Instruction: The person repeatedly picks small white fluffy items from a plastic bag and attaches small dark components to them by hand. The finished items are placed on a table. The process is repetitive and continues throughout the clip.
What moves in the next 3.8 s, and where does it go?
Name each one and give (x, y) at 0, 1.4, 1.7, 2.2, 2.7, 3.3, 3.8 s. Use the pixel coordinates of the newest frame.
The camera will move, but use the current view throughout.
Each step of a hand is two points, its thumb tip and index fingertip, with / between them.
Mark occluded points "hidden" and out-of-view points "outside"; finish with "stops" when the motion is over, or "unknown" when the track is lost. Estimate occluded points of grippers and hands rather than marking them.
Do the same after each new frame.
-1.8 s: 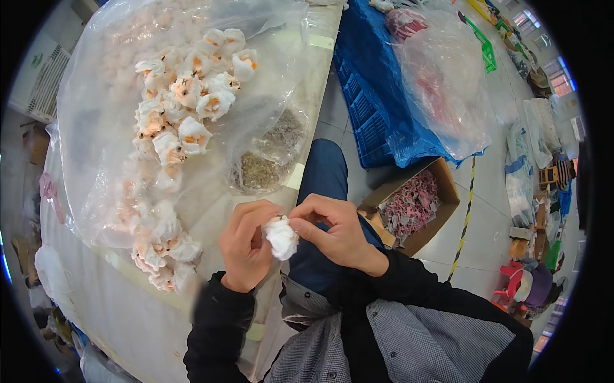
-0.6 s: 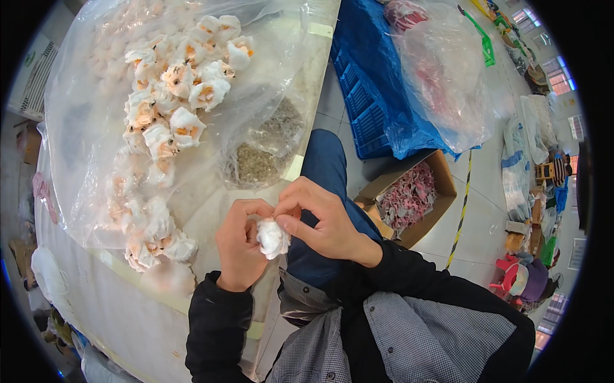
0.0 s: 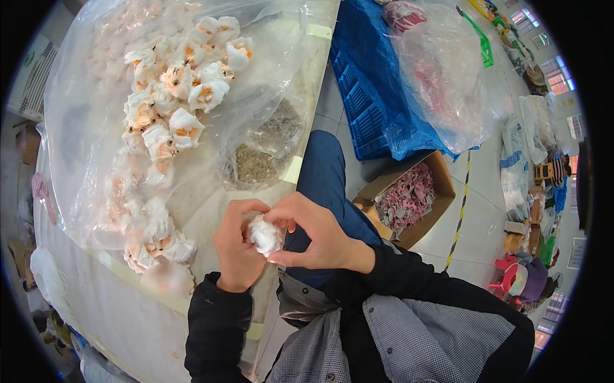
left hand: (274, 227)/(262, 210) (263, 227)/(253, 213) (262, 223)/(255, 209) (259, 228)/(255, 227) (252, 221)/(248, 220) (252, 220)/(246, 223) (258, 225)/(253, 223)
right hand: (271, 249)/(269, 220) (271, 224)/(271, 218) (266, 221)/(265, 215) (272, 197)/(275, 193) (252, 167)/(254, 162) (257, 203)/(258, 198) (259, 211)/(260, 207)

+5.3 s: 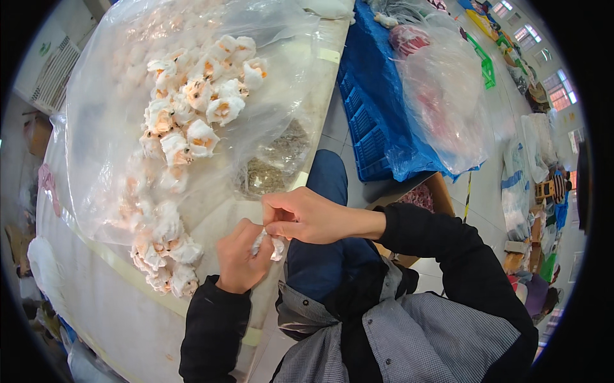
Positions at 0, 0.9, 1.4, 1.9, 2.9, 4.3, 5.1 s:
white and peach plush toy piece: (269, 245) (243, 223) (224, 222) (233, 213) (243, 244) (248, 242) (256, 246)
left hand: (268, 236)/(266, 233) (249, 231)/(237, 212) (233, 229)/(221, 214) (239, 225)/(229, 211) (243, 234)/(244, 243) (248, 231)/(250, 239) (262, 241)/(261, 242)
right hand: (272, 232)/(278, 227) (263, 231)/(267, 221) (248, 223)/(249, 214) (260, 216)/(258, 208) (267, 180)/(271, 175) (258, 227)/(258, 221) (274, 235)/(267, 230)

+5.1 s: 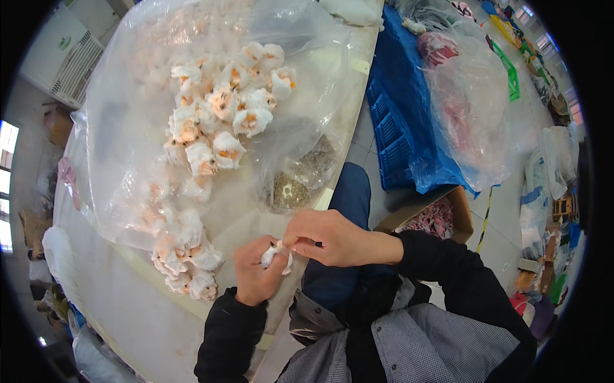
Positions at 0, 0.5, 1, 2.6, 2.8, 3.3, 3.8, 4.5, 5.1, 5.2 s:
white and peach plush toy piece: (276, 256) (180, 167) stops
white and peach plush toy piece: (178, 282) hidden hidden (221, 262) (260, 237) (273, 219) (290, 247) (286, 251) (274, 243) (274, 243)
left hand: (283, 253)/(281, 254) (91, 373)/(59, 200) unknown
right hand: (295, 248)/(288, 243) (321, 232)/(317, 245) (257, 266)/(275, 271) (266, 279)/(261, 274) (281, 253)/(280, 242) (294, 232)/(297, 220) (299, 233)/(305, 230) (296, 234)/(299, 236) (306, 197)/(308, 194) (304, 194)/(305, 190)

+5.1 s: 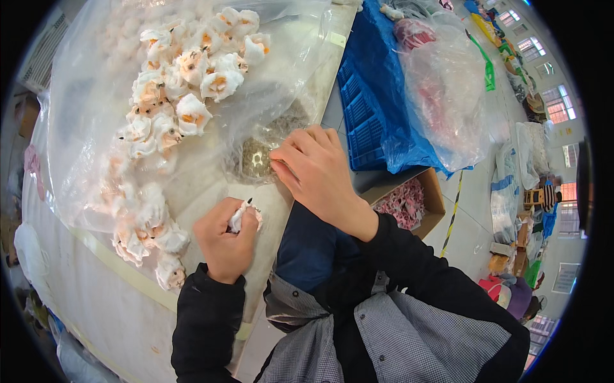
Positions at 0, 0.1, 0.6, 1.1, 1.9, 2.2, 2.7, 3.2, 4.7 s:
white and peach plush toy piece: (245, 217) (245, 217) (246, 216) (249, 218) (233, 206) (238, 211) (237, 214) (258, 256) (242, 234)
left hand: (248, 210)/(245, 212) (249, 210)/(246, 212) (252, 210)/(249, 211) (257, 213)/(255, 212) (235, 220)/(233, 201) (242, 224)/(239, 210) (243, 221)/(238, 207) (270, 244)/(263, 234) (244, 230)/(245, 218)
right hand: (278, 166)/(281, 162) (276, 163)/(277, 159) (268, 184)/(269, 180) (264, 207)/(263, 199) (268, 211)/(262, 200) (259, 215)/(257, 206) (255, 223)/(259, 212) (267, 246)/(266, 241) (281, 215)/(276, 209)

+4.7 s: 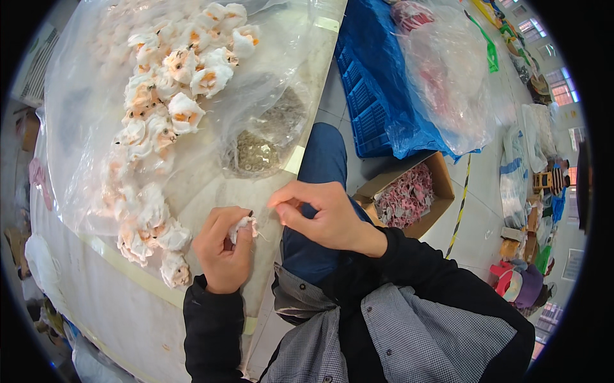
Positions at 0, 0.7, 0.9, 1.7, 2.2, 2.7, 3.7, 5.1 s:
white and peach plush toy piece: (243, 229) (246, 233) (245, 234) (250, 241) (212, 231) (211, 226) (265, 235) (259, 236)
left hand: (245, 225)/(245, 213) (254, 226)/(253, 216) (257, 232)/(253, 220) (251, 237)/(253, 229) (214, 225)/(215, 219) (212, 218)/(215, 215) (261, 237)/(267, 222) (262, 231)/(266, 219)
right hand: (280, 208)/(275, 202) (257, 219)/(261, 215) (259, 223)/(257, 219) (278, 210)/(279, 227) (268, 211)/(269, 202) (254, 224)/(252, 217) (275, 219)/(274, 213) (272, 226)/(279, 221)

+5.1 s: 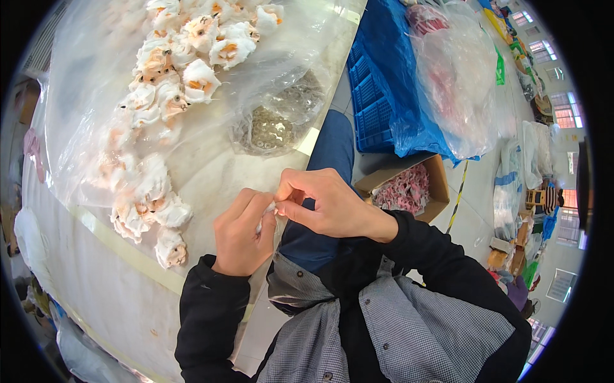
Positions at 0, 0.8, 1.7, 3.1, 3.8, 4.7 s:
white and peach plush toy piece: (268, 215) (143, 65) (160, 13) (160, 13) (160, 13) hidden
left hand: (267, 212)/(273, 199) (169, 100)/(150, 57) (187, 125)/(158, 85) (246, 237)/(258, 250) (253, 197)/(265, 218) (239, 199)/(247, 229)
right hand: (280, 208)/(286, 203) (241, 183)/(235, 171) (227, 218)/(242, 218) (233, 253)/(221, 251) (229, 246)/(223, 229) (232, 246)/(229, 249)

